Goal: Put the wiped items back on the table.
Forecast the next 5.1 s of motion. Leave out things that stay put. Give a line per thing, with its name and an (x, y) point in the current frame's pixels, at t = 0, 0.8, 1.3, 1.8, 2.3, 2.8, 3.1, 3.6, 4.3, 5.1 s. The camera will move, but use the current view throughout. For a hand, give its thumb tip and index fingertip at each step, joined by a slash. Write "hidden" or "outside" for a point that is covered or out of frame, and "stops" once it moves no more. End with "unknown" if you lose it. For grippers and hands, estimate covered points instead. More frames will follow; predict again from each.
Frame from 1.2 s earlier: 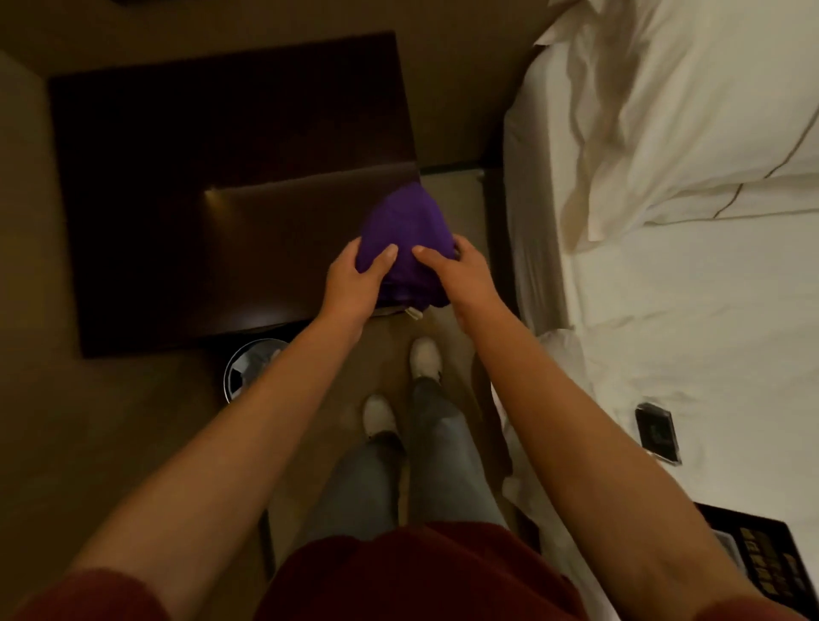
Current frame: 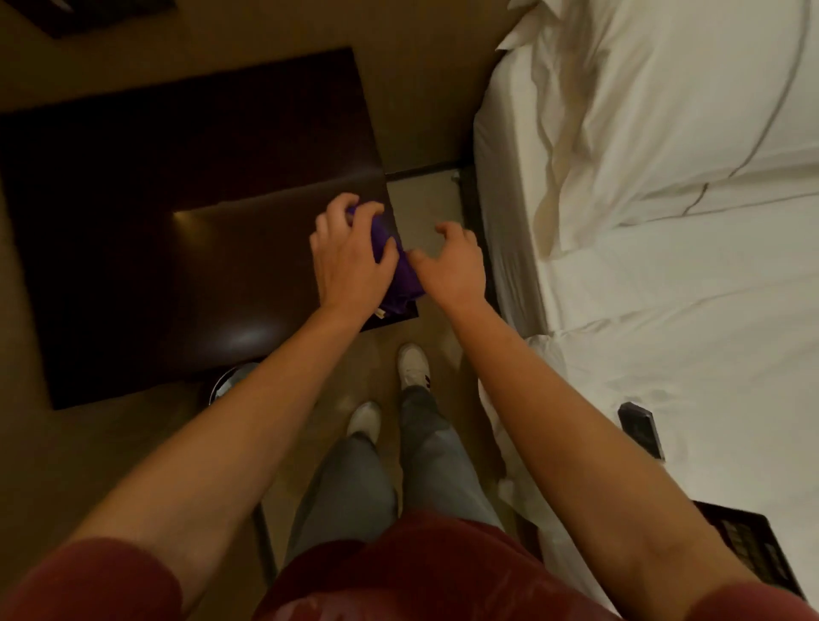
purple cloth: (392, 266) (370, 260) stops
small dark acrylic plaque: (641, 430) (641, 430) (641, 430) (634, 437) (653, 445) (596, 388) (470, 331) (247, 223) (49, 121) (46, 122)
black WiFi QR code sign: (752, 548) (752, 548) (752, 548) (736, 558) (764, 562) (741, 466) (598, 375) (375, 251) (131, 78) (58, 61)
left hand: (390, 244)/(374, 211) (652, 443)/(669, 418) (653, 456)/(688, 453) (650, 448)/(658, 441) (681, 467)/(684, 451) (620, 409)/(633, 388) (477, 348)/(494, 325) (222, 231)/(238, 204) (16, 119)/(17, 98) (19, 118)/(22, 97)
right hand: (409, 248)/(437, 222) (696, 534)/(724, 526) outside (726, 576)/(732, 567) (762, 580)/(758, 567) (754, 488)/(750, 478) (624, 399)/(620, 388) (406, 276)/(404, 268) (158, 83)/(163, 79) (90, 62)/(88, 60)

